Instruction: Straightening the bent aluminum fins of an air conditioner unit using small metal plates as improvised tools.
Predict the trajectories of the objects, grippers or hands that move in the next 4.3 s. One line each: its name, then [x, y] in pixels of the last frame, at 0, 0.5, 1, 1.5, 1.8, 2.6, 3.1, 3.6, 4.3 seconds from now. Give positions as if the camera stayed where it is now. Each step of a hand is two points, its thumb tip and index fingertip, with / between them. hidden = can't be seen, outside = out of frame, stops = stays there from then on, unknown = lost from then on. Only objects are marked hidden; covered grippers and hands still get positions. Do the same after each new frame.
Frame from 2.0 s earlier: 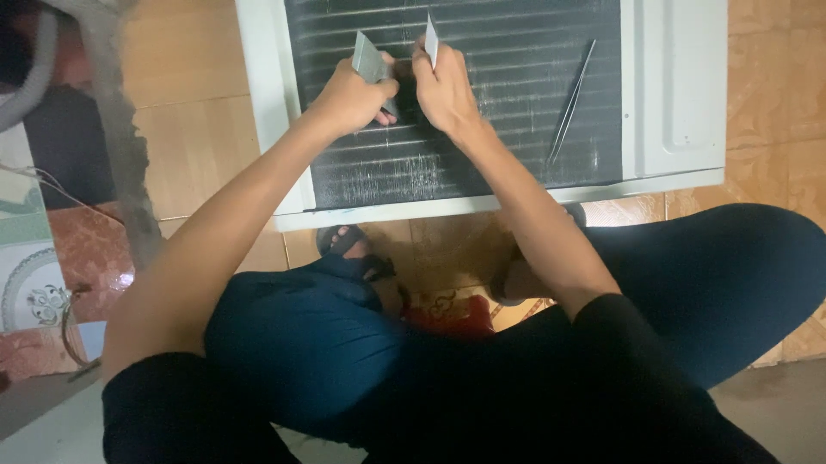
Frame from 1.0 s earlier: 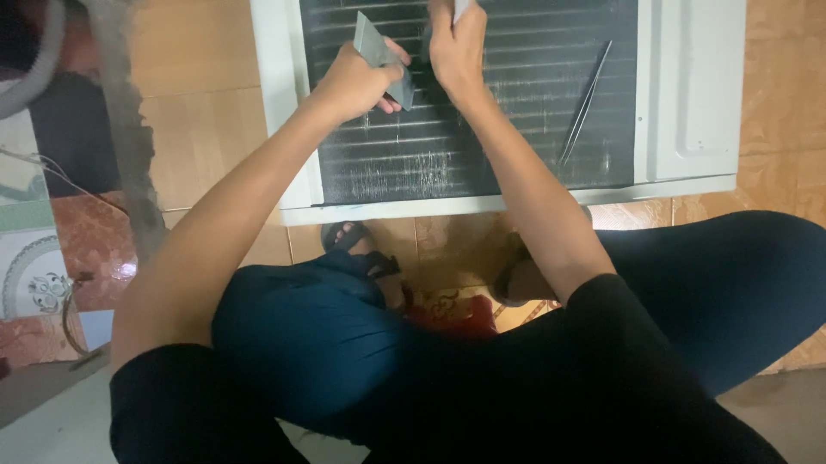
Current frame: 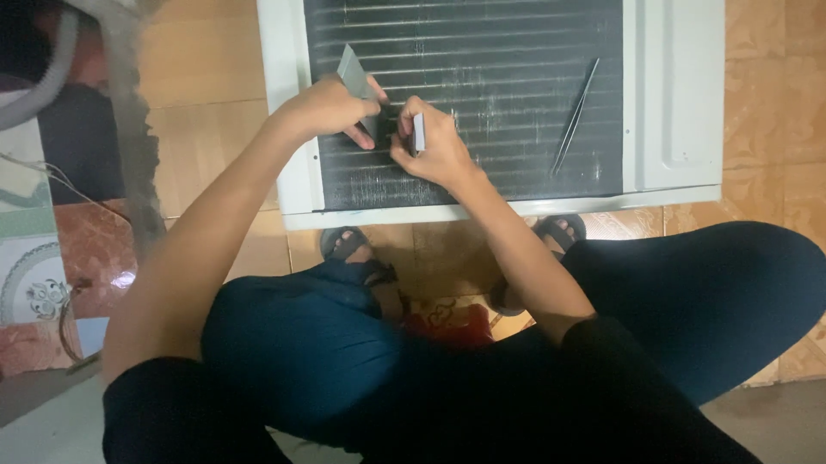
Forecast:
flat gray metal plate: [360, 88] [343, 67] [333, 100] [330, 102] [331, 104] [331, 172] [322, 163] [326, 164] [316, 157]
gray metal plate with white end: [416, 134] [416, 42] [488, 58] [486, 65] [473, 77] [459, 84] stops
left hand: [368, 112]/[384, 103] [356, 81]/[368, 72] [344, 109]/[356, 101] [338, 115]/[350, 105] [338, 115]/[350, 106] [344, 188]/[353, 167] [341, 174]/[341, 166] [341, 180]/[342, 169] [330, 170]/[333, 161]
right hand: [398, 141]/[407, 129] [411, 41]/[409, 29] [460, 58]/[479, 48] [460, 68]/[474, 61] [443, 77]/[456, 76] [444, 73]/[440, 81] [450, 57]/[441, 76] stops

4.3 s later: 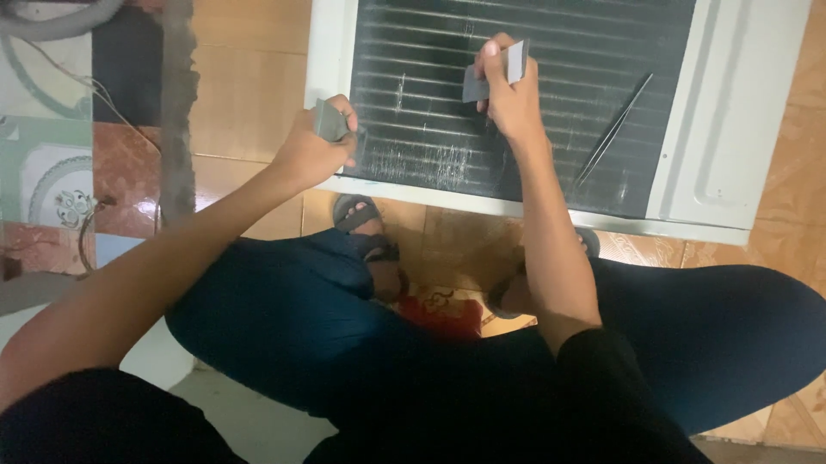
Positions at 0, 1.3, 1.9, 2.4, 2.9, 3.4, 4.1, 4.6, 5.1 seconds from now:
flat gray metal plate: [336, 126] [331, 129] [332, 130] [373, 116] [372, 121] [370, 117] [371, 116] [376, 125] [368, 125]
left hand: [348, 142]/[352, 134] [343, 145]/[344, 133] [340, 150]/[346, 143] [386, 130]/[392, 123] [382, 133]/[389, 124] [386, 127]/[388, 120] [383, 126]/[385, 119] [384, 142]/[388, 135] [375, 141]/[388, 142]

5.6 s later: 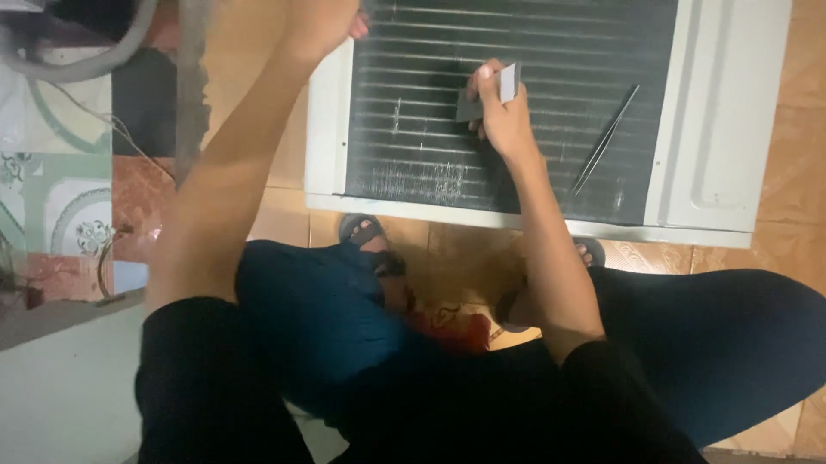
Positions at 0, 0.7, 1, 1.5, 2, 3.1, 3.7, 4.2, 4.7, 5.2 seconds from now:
flat gray metal plate: [361, 50] outside outside outside outside [364, 13] [349, 161] [301, 111] outside outside
gray metal plate with white end: [492, 92] [486, 119] [489, 123] [487, 120] [490, 116] [492, 111] [491, 114] [567, 34] outside outside
left hand: outside/[362, 18] outside outside outside outside [372, 28]/[374, 28] [364, 173]/[366, 160] [334, 123]/[345, 107] outside outside
right hand: [486, 68]/[472, 88] [485, 94]/[471, 117] [488, 99]/[471, 122] [487, 96]/[468, 121] [485, 94]/[470, 115] [486, 87]/[471, 113] [485, 89]/[470, 118] outside outside/[683, 2] outside

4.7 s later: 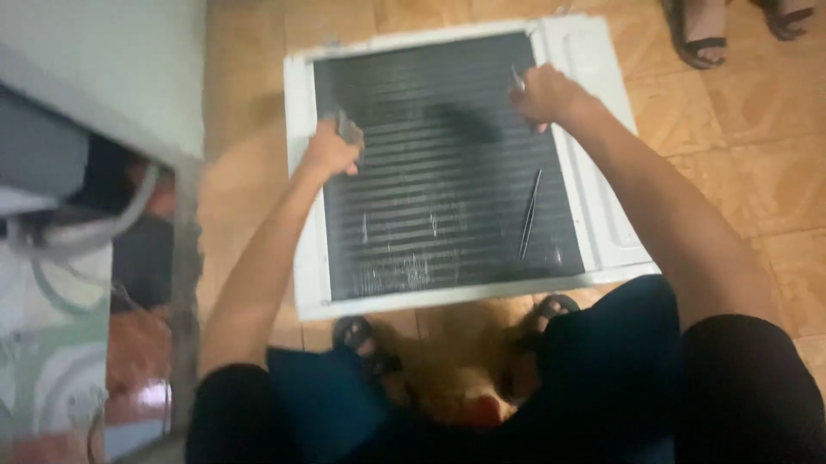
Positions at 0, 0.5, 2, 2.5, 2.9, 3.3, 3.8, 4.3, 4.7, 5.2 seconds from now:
gray metal plate with white end: [518, 85] [514, 109] [556, 125] [546, 127] [550, 132] [526, 188] [588, 136] [599, 155] [588, 137] [577, 236]
long metal tweezers: [530, 213] [530, 213] [530, 213] [530, 213] [530, 213] [520, 215] [583, 135] [600, 156] stops
left hand: [356, 136]/[353, 138] [362, 150]/[360, 145] [361, 148]/[367, 147] [360, 144]/[364, 144] [361, 141]/[362, 141] [373, 146]/[355, 124] [359, 147]/[365, 145] [359, 143]/[355, 138] [355, 152]/[362, 149] [373, 156]/[364, 152]
right hand: [519, 93]/[534, 119] [501, 100]/[508, 117] [547, 121]/[542, 127] [535, 131]/[542, 134] [537, 139]/[560, 134] [545, 192]/[523, 185] [597, 146]/[596, 142] [598, 167]/[613, 173] [584, 129]/[578, 126] [557, 262]/[571, 248]

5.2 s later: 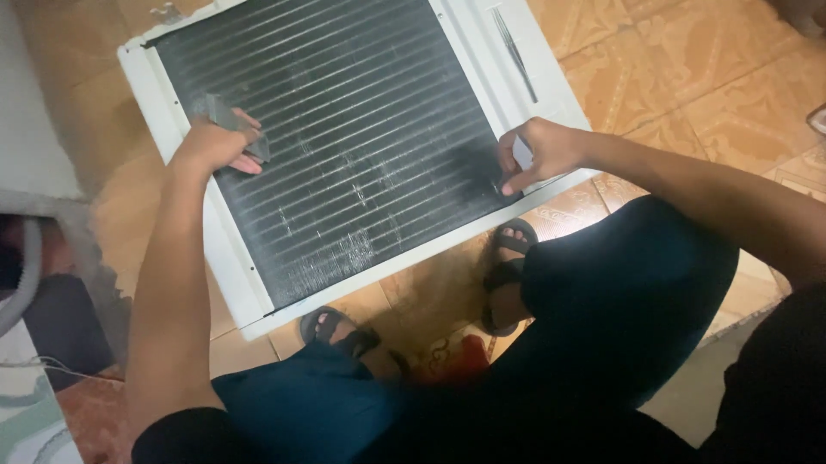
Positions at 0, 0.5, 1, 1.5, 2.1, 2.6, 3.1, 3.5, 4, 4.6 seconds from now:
gray metal plate with white end: [519, 157] [519, 173] [515, 159] [521, 164] [513, 140] [518, 166] [517, 161] [496, 148] [450, 169] [441, 160]
left hand: [269, 138]/[259, 135] [253, 135]/[259, 130] [264, 134]/[243, 134] [252, 142]/[261, 134] stops
right hand: [506, 192]/[516, 172] [511, 204]/[518, 188] [509, 180]/[517, 169] [519, 186]/[527, 173] [503, 165]/[516, 150] [518, 194]/[527, 179] [520, 185]/[523, 170] [489, 170]/[501, 154] [452, 197]/[458, 177] [441, 181]/[443, 168]

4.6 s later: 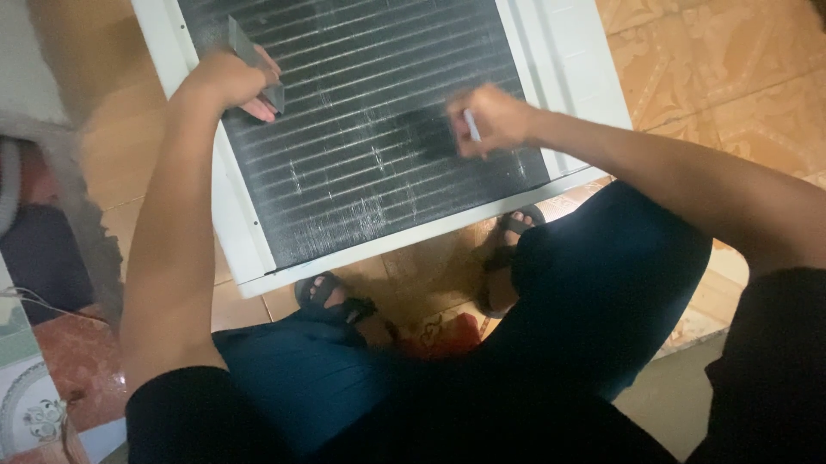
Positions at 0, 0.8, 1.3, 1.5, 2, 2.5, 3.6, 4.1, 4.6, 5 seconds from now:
gray metal plate with white end: [467, 128] [481, 122] [474, 119] [483, 68] [453, 129] [435, 124] [448, 79] [431, 123] [432, 129] [439, 125]
left hand: [262, 78]/[278, 71] [262, 83]/[278, 78] [261, 83]/[277, 77] [260, 81]/[274, 75] [261, 82]/[276, 75] [261, 79]/[274, 80] [261, 76]/[280, 80] [257, 78]/[282, 75] [255, 78]/[280, 77] [265, 57]/[267, 96]
right hand: [464, 150]/[469, 135] [481, 156]/[491, 138] [474, 152]/[481, 133] [468, 99]/[484, 78] [453, 163]/[461, 144] [441, 158]/[445, 140] [438, 107]/[451, 89] [434, 154]/[442, 137] [431, 156]/[442, 142] [435, 151]/[448, 135]

